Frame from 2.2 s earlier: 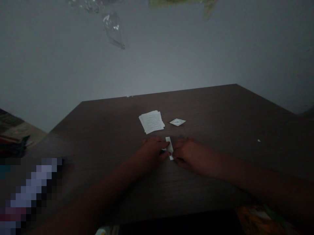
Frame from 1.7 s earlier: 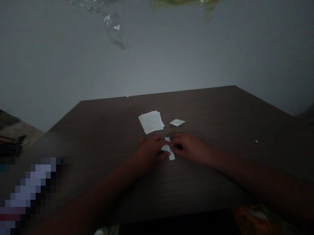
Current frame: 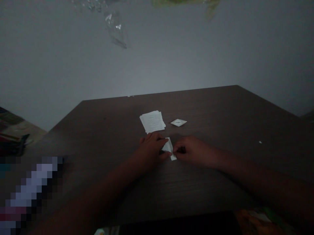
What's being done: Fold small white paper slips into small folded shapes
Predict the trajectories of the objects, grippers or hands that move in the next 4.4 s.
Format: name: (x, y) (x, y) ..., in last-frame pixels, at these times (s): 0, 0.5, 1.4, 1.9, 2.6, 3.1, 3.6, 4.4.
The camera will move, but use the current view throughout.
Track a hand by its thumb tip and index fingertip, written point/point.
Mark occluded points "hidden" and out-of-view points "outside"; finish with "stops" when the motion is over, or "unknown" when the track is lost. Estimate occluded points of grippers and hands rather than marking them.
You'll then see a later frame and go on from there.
left hand: (167, 154)/(169, 142) (166, 154)/(170, 143) (166, 155)/(169, 143) (165, 155)/(169, 144) (160, 150)/(162, 146) (162, 150)/(164, 149) (162, 151)/(161, 150) (164, 146)/(163, 146)
right hand: (175, 156)/(173, 161) (169, 140)/(169, 145) (178, 154)/(179, 160) unknown

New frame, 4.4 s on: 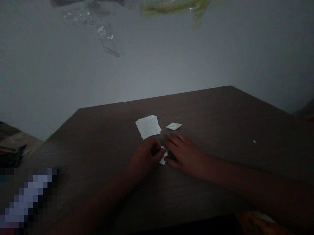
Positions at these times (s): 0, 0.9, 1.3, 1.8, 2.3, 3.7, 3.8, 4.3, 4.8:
left hand: (162, 150)/(160, 151) (162, 151)/(165, 152) (161, 153)/(166, 151) (159, 154)/(165, 153) (159, 155)/(162, 152) (161, 160)/(164, 148) (160, 158)/(165, 147) (158, 155)/(163, 152) (157, 153)/(160, 155)
right hand: (164, 158)/(164, 150) (167, 150)/(170, 154) (168, 151)/(169, 153) (169, 150)/(171, 155) (172, 151)/(167, 154) (173, 151)/(170, 155) (173, 151)/(170, 154) (170, 152)/(171, 155) (169, 151)/(169, 153)

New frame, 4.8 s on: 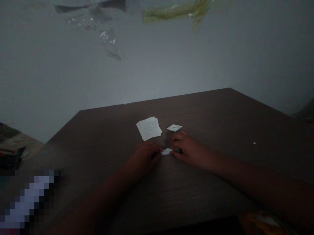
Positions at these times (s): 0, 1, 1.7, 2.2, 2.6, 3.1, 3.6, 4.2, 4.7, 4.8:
small white partly folded paper slip: (166, 151) (166, 149) (167, 149) (166, 147) (167, 146) (167, 146) (167, 147) (165, 147) stops
left hand: (158, 154)/(161, 157) (157, 151)/(162, 154) (157, 152)/(163, 152) (155, 150)/(161, 150) (156, 150)/(162, 150) (156, 150)/(162, 150) (156, 150)/(161, 150) (157, 148)/(162, 149) (156, 148)/(163, 146) (155, 148)/(162, 145)
right hand: (169, 152)/(170, 154) (169, 150)/(169, 154) (170, 149)/(169, 152) (173, 146)/(170, 150) (174, 144)/(173, 146) (173, 145)/(174, 149) (173, 147)/(173, 151) (170, 147)/(172, 153) (167, 148)/(170, 152) (167, 147)/(170, 152)

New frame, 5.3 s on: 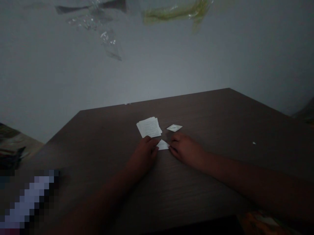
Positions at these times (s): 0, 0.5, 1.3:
left hand: (154, 147)/(161, 143) (159, 156)/(168, 152) (157, 163)/(171, 152)
right hand: (168, 147)/(169, 150) (168, 155)/(168, 159) (167, 153)/(165, 157)

